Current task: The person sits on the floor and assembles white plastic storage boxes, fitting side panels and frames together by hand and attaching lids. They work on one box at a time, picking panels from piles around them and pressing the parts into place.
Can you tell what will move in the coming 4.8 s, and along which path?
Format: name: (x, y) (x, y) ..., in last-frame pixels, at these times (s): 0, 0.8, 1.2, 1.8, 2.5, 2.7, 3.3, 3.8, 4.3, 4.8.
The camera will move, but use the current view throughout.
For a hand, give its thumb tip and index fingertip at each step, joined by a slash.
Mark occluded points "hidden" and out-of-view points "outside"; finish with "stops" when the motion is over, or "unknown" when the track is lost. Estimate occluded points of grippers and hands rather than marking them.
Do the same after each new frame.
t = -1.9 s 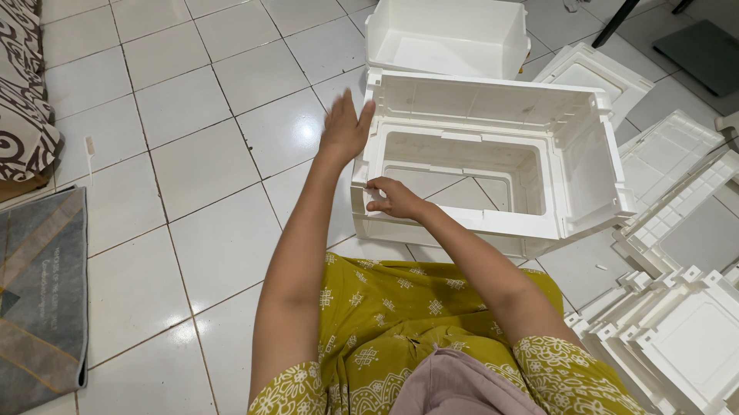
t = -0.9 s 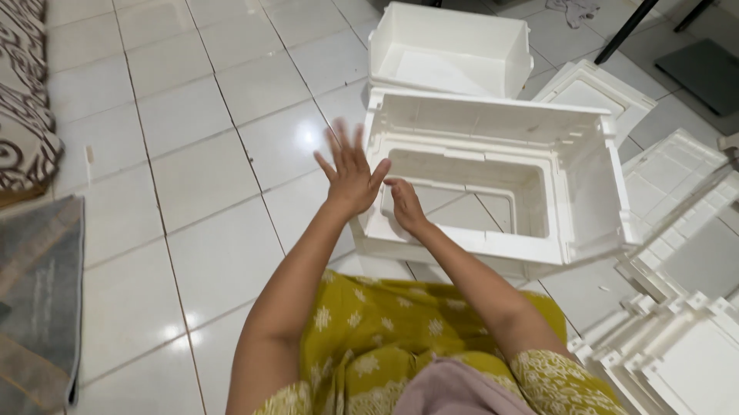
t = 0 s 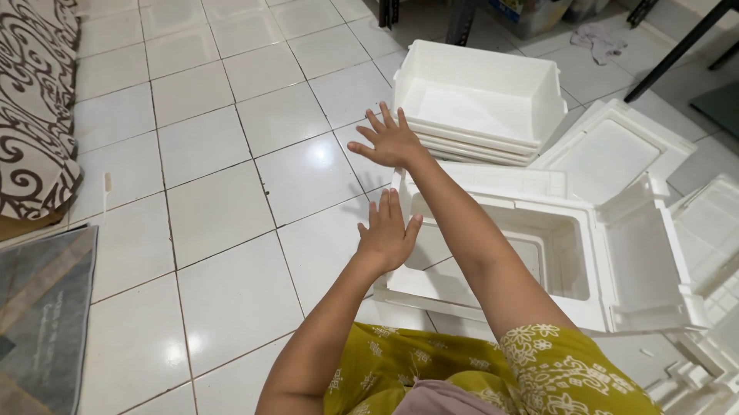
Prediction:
long white plastic panel: (491, 181) (485, 183) (470, 186) (473, 188) (465, 189) (468, 182) (511, 126) (503, 155) (505, 187) (517, 158)
left hand: (417, 217)/(390, 190) (398, 216)/(389, 194) (423, 165)/(418, 144) (433, 157)/(427, 144) (433, 156)/(427, 149) (433, 155)/(428, 146) (405, 127)/(371, 103) (382, 104)/(366, 96) (416, 148)/(410, 141) (440, 160)/(454, 125)
right hand: (350, 145)/(359, 124) (467, 203)/(475, 189) (537, 183)/(552, 180) (544, 197)/(554, 202) (533, 191)/(536, 182) (532, 181)/(533, 174) (645, 139)/(654, 138) (635, 165)/(645, 165) (623, 189)/(623, 183) (655, 167)/(650, 165)

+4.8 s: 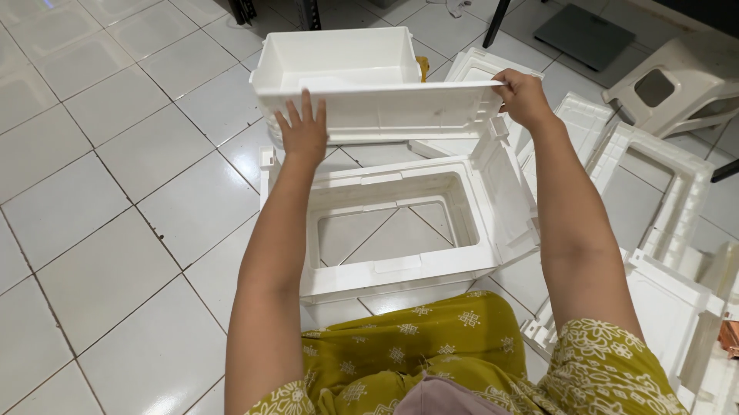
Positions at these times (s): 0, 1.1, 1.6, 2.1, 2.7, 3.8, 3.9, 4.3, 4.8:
long white plastic panel: (379, 113) (382, 136) (383, 139) (382, 142) (377, 144) (365, 155) stops
white rectangular plastic frame: (641, 194) (641, 194) (641, 194) (641, 194) (641, 194) (627, 194) (628, 193) (632, 171) (631, 96)
left hand: (319, 136)/(319, 98) (306, 127)/(305, 122) (314, 133)/(312, 128) (317, 130)/(310, 134) (359, 138)/(346, 120) (481, 119)/(474, 108) (481, 119)/(475, 108) (466, 115)/(458, 108) (430, 111)/(419, 111)
right hand: (495, 88)/(492, 88) (464, 108)/(484, 114) (465, 114)/(480, 117) (463, 117)/(468, 120) (480, 104)/(479, 104) (540, 221)/(577, 221) (541, 222)/(574, 224) (547, 205)/(576, 207) (564, 185)/(586, 168)

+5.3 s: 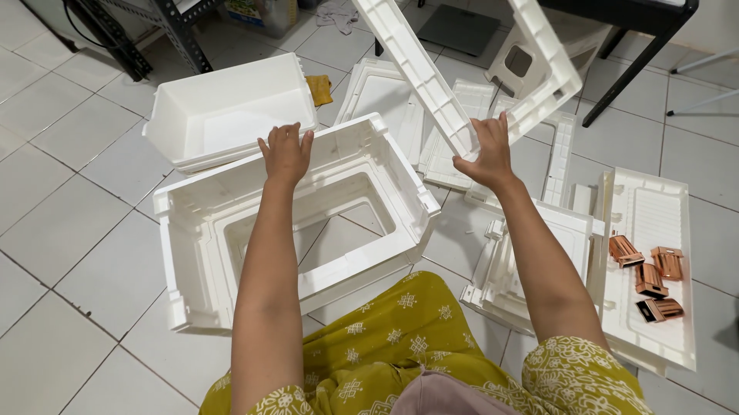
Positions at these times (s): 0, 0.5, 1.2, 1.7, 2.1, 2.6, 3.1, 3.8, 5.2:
white rectangular plastic frame: (462, 35) (403, 39) (208, 105) (135, 174) (62, 162) (143, 139) (151, 133) (141, 111) (294, 97)
left hand: (310, 134)/(298, 126) (282, 112)/(274, 103) (72, 67)/(131, 32) (83, 145)/(117, 126) (169, 207)/(125, 148) (202, 213)/(167, 164) (195, 201)/(174, 168) (212, 174)/(146, 169) (224, 179)/(190, 170)
right hand: (457, 159)/(471, 122) (420, 162)/(424, 121) (360, 137)/(336, 124) (336, 151)/(323, 129) (370, 118)/(346, 114) (358, 141)/(367, 97) (359, 139)/(370, 97) (389, 109)/(379, 111) (401, 108)/(395, 96)

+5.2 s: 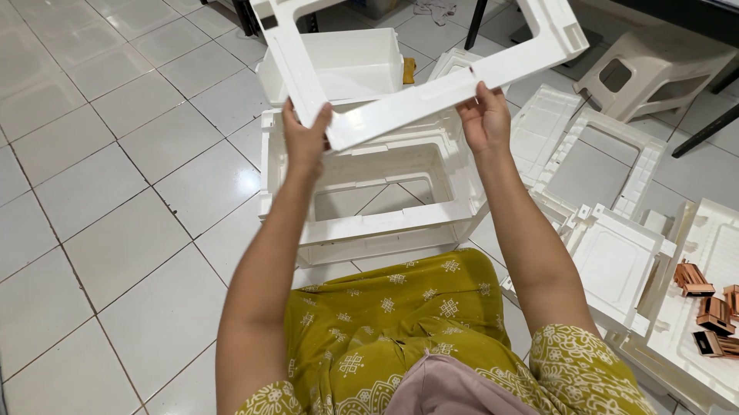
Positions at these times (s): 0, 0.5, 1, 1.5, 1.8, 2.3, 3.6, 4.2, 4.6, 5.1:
white rectangular plastic frame: (416, 35) (373, 102) (376, 130) (375, 124) (372, 131) (374, 136) stops
left hand: (326, 106)/(297, 96) (270, 143)/(266, 136) (274, 172)/(268, 174) (271, 166)/(269, 165) (272, 169)/(271, 167) (271, 176)/(269, 174) (253, 161)/(266, 168) (252, 164)/(263, 172) (255, 165)/(262, 177) (256, 166)/(266, 171)
right hand: (491, 82)/(486, 73) (500, 100)/(501, 111) (485, 138)/(495, 143) (486, 133)/(496, 140) (481, 140)/(491, 147) (480, 149)/(492, 151) (484, 147)/(497, 148) (483, 145)/(498, 146) (484, 151)/(500, 145) (403, 129)/(417, 110)

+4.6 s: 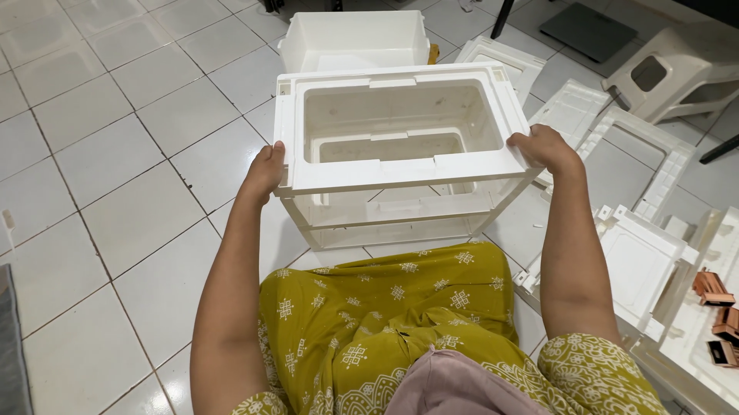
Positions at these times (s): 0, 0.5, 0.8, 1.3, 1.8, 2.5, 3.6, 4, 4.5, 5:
left hand: (278, 144)/(284, 157) (279, 146)/(287, 151) (277, 147)/(289, 149) (306, 197)/(287, 168) (305, 196)/(290, 170) (298, 197)/(289, 168) (296, 197)/(291, 170) (294, 196)/(290, 169) (294, 195)/(289, 168) (302, 199)/(291, 170)
right hand: (512, 145)/(528, 140) (432, 116)/(446, 98) (328, 148)/(341, 147) (307, 165)/(324, 170) (307, 165)/(324, 172) (307, 166)/(323, 174) (308, 165)/(323, 178) (308, 165)/(320, 174) (310, 164)/(320, 174) (308, 205)/(291, 159)

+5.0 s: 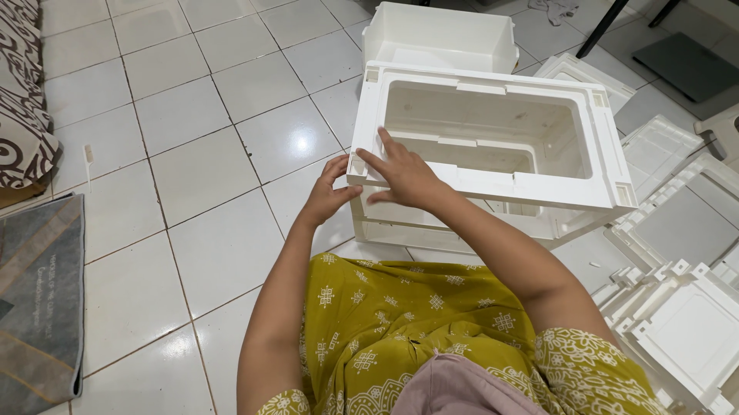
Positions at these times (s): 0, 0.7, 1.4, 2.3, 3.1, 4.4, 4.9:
white rectangular plastic frame: (485, 134) (484, 132) (488, 136) (492, 136) (491, 133) (464, 146) (448, 143)
left hand: (362, 188)/(355, 158) (327, 137)/(329, 134) (366, 60)/(370, 68) (365, 64)/(375, 71) (371, 95)/(373, 79) (376, 79)/(350, 66) (553, 86)/(532, 80)
right hand: (369, 196)/(362, 147) (369, 189)/(364, 148) (394, 93)/(392, 58) (399, 89)/(396, 70) (390, 91)/(387, 57) (531, 77)/(555, 49) (586, 97)/(574, 103)

